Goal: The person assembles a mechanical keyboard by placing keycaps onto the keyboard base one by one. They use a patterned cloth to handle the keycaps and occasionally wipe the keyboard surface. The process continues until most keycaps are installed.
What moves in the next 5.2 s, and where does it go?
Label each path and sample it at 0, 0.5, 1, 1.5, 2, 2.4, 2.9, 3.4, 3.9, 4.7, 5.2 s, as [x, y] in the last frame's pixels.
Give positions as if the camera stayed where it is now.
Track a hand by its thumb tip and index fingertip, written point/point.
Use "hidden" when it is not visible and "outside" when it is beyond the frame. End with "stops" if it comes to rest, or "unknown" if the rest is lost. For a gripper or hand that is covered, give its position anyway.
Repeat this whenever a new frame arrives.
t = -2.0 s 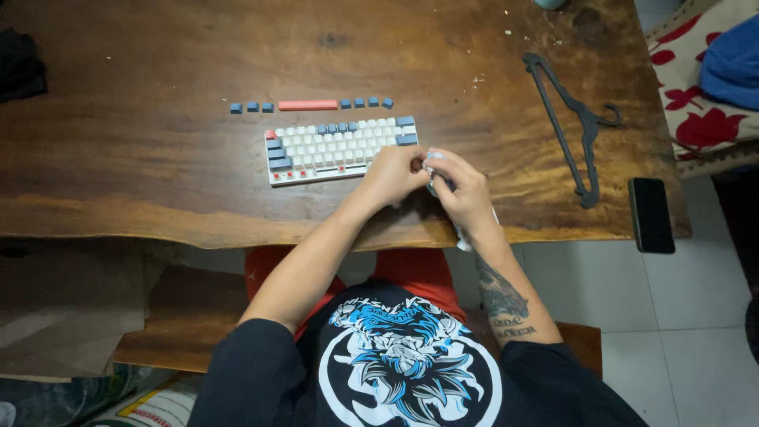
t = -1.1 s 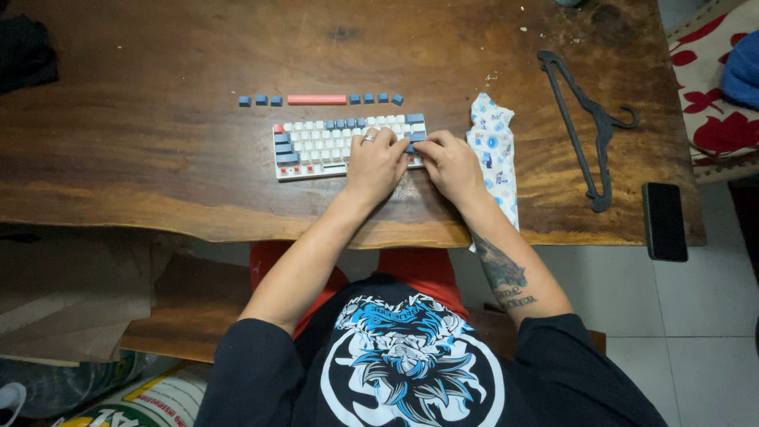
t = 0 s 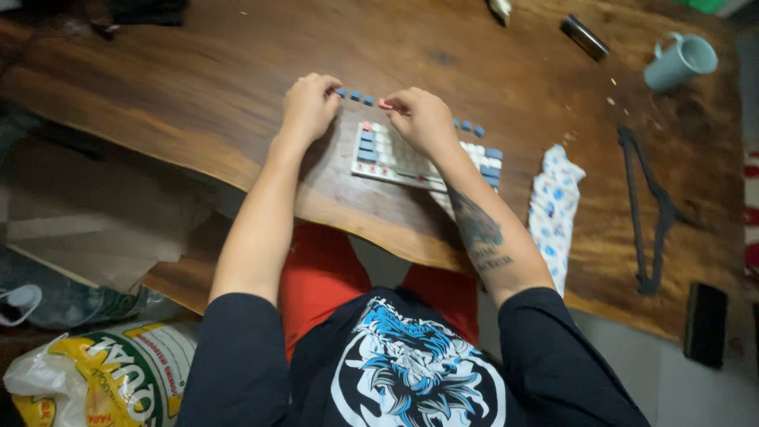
white cloth with blue pattern: [554, 213] [554, 213] [549, 229] [536, 246] [532, 243] [526, 244] [529, 243] [546, 228] stops
small blue keycap: [340, 93] [364, 96] [522, 177] [546, 194] hidden hidden hidden [385, 165] [366, 168] [367, 164] [363, 162]
left hand: [338, 94]/[339, 84] [364, 101]/[364, 92] [518, 181]/[525, 169] [541, 200]/[543, 189] [533, 206]/[538, 198] [534, 201]/[543, 195] [533, 208]/[534, 198] [386, 172]/[383, 160] [362, 167]/[362, 158] [357, 154]/[357, 148] [361, 89]/[361, 81]
right hand: [390, 114]/[388, 105] [392, 103]/[394, 85] [550, 189]/[584, 179] [552, 205]/[554, 197] [544, 208]/[555, 205] [542, 210]/[546, 193] [552, 211]/[557, 197] [423, 200]/[423, 179] [381, 184]/[369, 163] [382, 172]/[371, 161] [367, 91]/[368, 81]

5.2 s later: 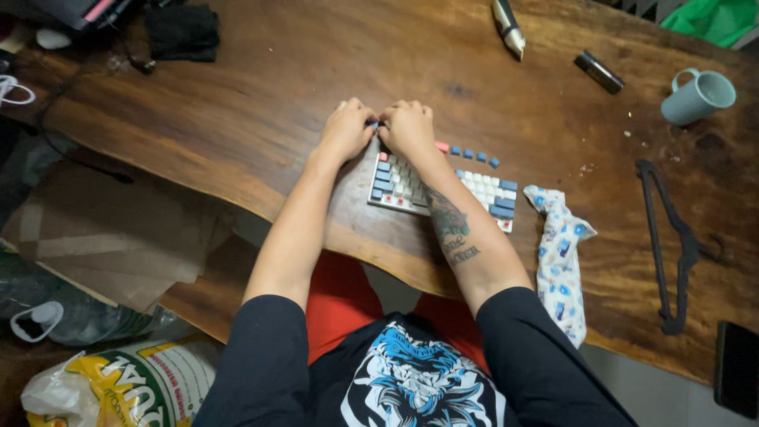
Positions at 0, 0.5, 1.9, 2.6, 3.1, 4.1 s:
white cloth with blue pattern: [560, 261] [560, 261] [539, 281] [546, 276] [538, 264] [544, 271]
small blue keycap: [374, 123] [483, 173] [545, 243] [537, 239] [532, 237] [384, 204]
left hand: [375, 126]/[375, 118] [481, 180]/[483, 167] [542, 245]/[540, 235] [544, 244]/[545, 236] [522, 241]/[526, 230] [378, 207]/[380, 199]
right hand: [381, 128]/[382, 119] [506, 184]/[509, 173] [558, 251]/[556, 242] [560, 254]/[591, 237] [555, 240]/[564, 223] [387, 212]/[387, 203]

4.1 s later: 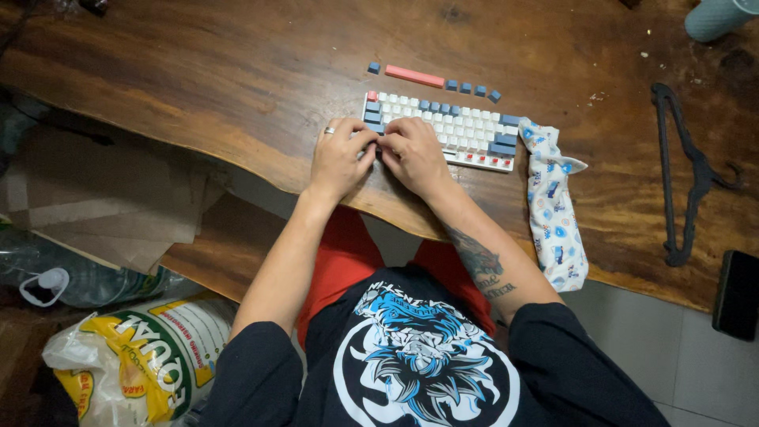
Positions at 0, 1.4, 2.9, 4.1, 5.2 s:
white cloth with blue pattern: [551, 204] [465, 189] [436, 241] [429, 242] [452, 205]
coral red spacebar: [414, 76] [414, 76] [414, 76] [414, 76] [407, 110]
small blue keycap: [374, 68] [435, 172] [425, 196] [384, 147] hidden
left hand: [373, 147]/[375, 137] [430, 179]/[433, 165] [423, 198]/[426, 186] [388, 156]/[388, 145] [391, 104]/[390, 101]
right hand: [383, 151]/[382, 142] [465, 205]/[462, 183] [437, 205]/[436, 195] [407, 185]/[394, 149] [418, 116]/[426, 101]

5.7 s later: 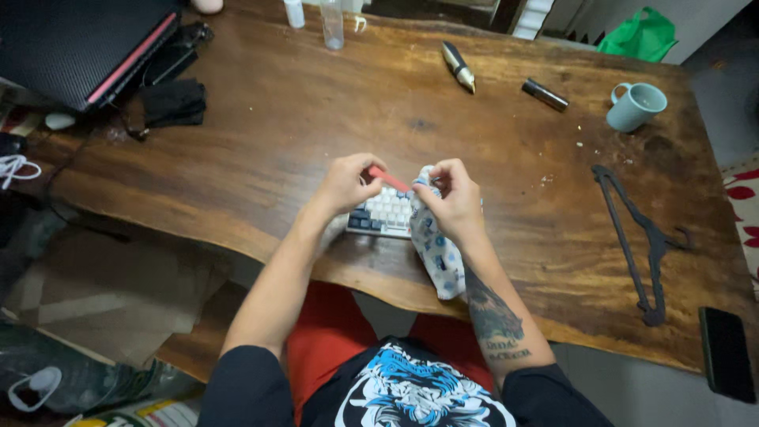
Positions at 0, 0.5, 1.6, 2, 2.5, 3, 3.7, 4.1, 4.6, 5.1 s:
white cloth with blue pattern: [434, 241] [415, 247] [441, 275] [418, 245] [422, 242] [414, 244] [422, 279] [431, 276] stops
coral red spacebar: [389, 179] [397, 225] [408, 246] [404, 239] [430, 241] [409, 244] [388, 243] [405, 229] [410, 229] [411, 229]
left hand: [378, 182]/[381, 169] [400, 228]/[399, 215] [395, 251]/[395, 238] [394, 241]/[394, 230] [410, 250]/[409, 238] [402, 253]/[405, 236] [371, 248]/[372, 235] [387, 232]/[387, 220] [392, 231]/[395, 221] [394, 234]/[395, 226]
right hand: [416, 184]/[432, 174] [416, 236]/[414, 221] [438, 255]/[432, 245] [426, 259]/[421, 251] [424, 257]/[424, 245] [421, 255]/[420, 243] [428, 272]/[421, 261] [434, 246]/[437, 227] [430, 240]/[430, 230] [433, 240]/[431, 233]

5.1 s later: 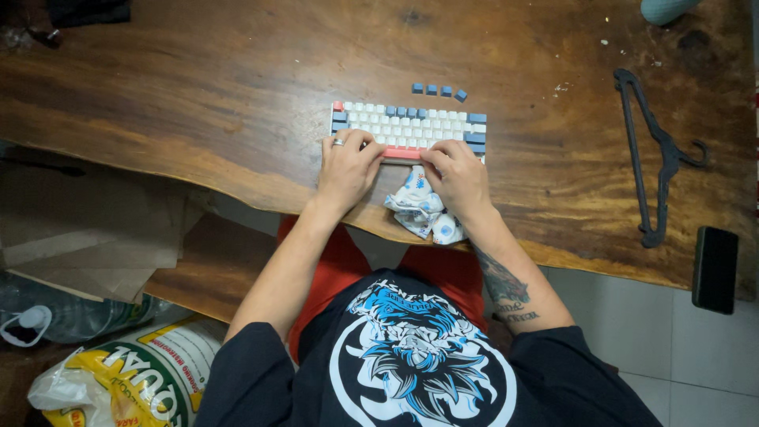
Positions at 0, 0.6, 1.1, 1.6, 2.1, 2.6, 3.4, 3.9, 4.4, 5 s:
white cloth with blue pattern: [421, 209] [421, 209] [421, 209] [421, 209] [421, 209] [421, 209] [438, 202] [436, 206] stops
small blue keycap: [417, 88] [417, 88] [417, 88] [417, 88] [414, 76] [403, 98] [407, 183] [413, 183] hidden hidden
left hand: [382, 159]/[383, 150] [375, 163]/[384, 153] [380, 162]/[382, 154] [412, 119]/[411, 103] [410, 84]/[411, 74] [399, 106]/[395, 96] [408, 190]/[412, 175] [408, 188]/[410, 175] [410, 191]/[412, 177] [412, 195]/[415, 182]
right hand: [426, 165]/[424, 157] [426, 166]/[424, 159] [426, 165]/[425, 160] [445, 116]/[446, 107] [414, 84]/[414, 76] [425, 142]/[428, 117] [421, 191]/[416, 178] [421, 192]/[426, 178] [421, 195]/[425, 189] [419, 195]/[421, 182]

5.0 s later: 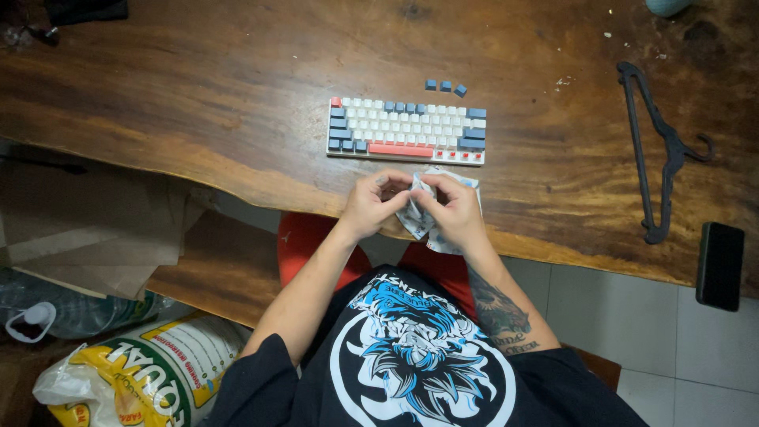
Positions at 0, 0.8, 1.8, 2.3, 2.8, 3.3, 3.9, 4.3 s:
white cloth with blue pattern: [431, 210] [458, 211] stops
coral red spacebar: [401, 149] [401, 149] [411, 150] [410, 147] [411, 146] [407, 136] [401, 148] [397, 148]
left hand: [409, 195]/[412, 182] [434, 157]/[435, 146] [406, 150]/[400, 141] [401, 149]/[397, 137] [404, 147]/[399, 137] [411, 141]/[403, 135] [381, 154]/[378, 141] [379, 158]/[377, 142]
right hand: [416, 195]/[417, 181] [447, 163]/[450, 153] [418, 157]/[423, 148] [415, 153]/[418, 141] [414, 147]/[420, 136] [410, 151]/[420, 118] [422, 156]/[419, 141] [424, 156]/[421, 148]

